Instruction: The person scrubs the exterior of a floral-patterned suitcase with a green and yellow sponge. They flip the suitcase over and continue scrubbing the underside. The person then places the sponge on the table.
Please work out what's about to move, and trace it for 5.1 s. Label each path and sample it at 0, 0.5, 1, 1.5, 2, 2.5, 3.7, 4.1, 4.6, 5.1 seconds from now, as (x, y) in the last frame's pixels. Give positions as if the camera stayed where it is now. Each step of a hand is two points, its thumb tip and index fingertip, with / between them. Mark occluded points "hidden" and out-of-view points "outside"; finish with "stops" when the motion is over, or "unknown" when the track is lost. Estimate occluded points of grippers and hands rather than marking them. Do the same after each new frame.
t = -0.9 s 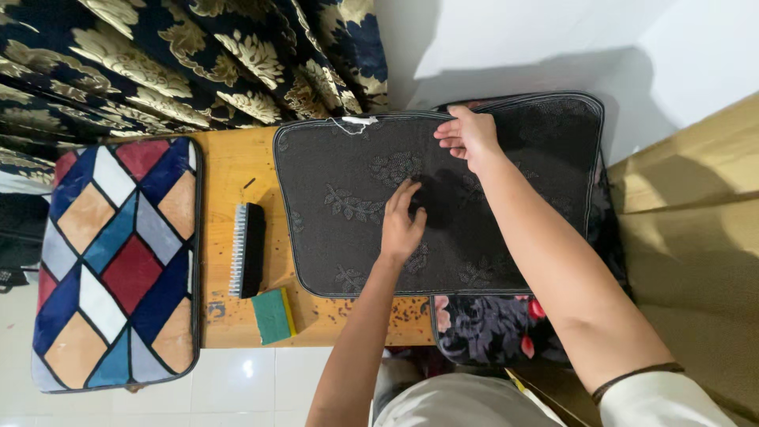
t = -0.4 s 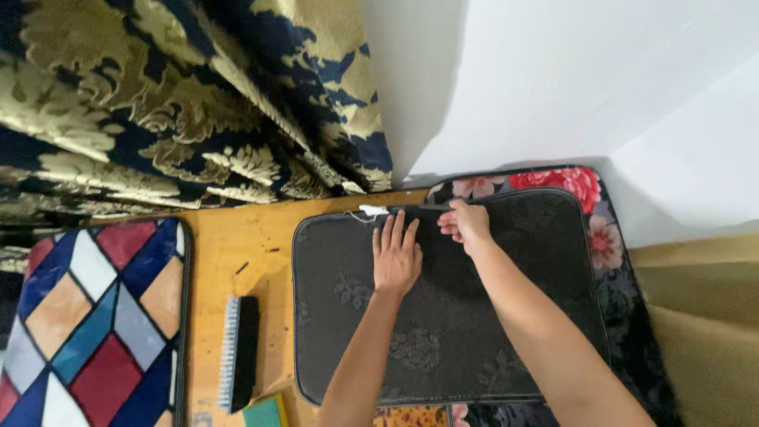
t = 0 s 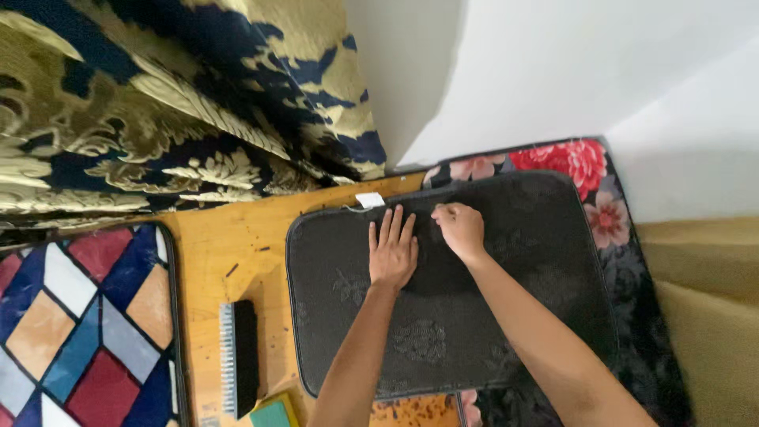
green and yellow sponge: (274, 415) (274, 415) (274, 415) (274, 415) (278, 416) outside (533, 327) (459, 350) (525, 337) (548, 330)
left hand: (413, 239)/(410, 215) (404, 327)/(404, 301) (417, 400)/(417, 374) (379, 411)/(372, 402) outside/(266, 420) outside (403, 362)/(396, 346) (427, 344)/(413, 319) (439, 347)/(420, 320) (436, 347)/(420, 319)
right hand: (439, 206)/(435, 214) (436, 324)/(433, 305) (442, 396)/(432, 364) (419, 411)/(412, 396) outside/(330, 418) outside/(300, 407) (521, 344)/(530, 319) (465, 374)/(452, 353) (514, 359)/(525, 335) (544, 350)/(543, 323)

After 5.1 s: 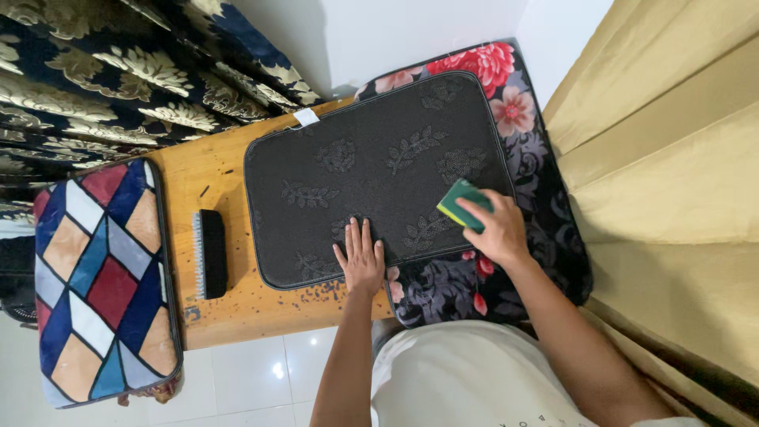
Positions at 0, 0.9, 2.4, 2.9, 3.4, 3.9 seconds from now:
green and yellow sponge: (466, 206) (481, 181) (471, 195) (403, 237) (387, 244) (465, 226)
left hand: (377, 241)/(363, 220) (383, 235)/(367, 215) (386, 239)/(375, 217) (367, 253)/(355, 228) (363, 260)/(353, 233) (369, 258)/(355, 231)
right hand: (466, 227)/(459, 199) (470, 203)/(478, 175) (466, 219)/(469, 195) (413, 259)/(400, 239) (385, 263)/(386, 242) (467, 244)/(462, 221)

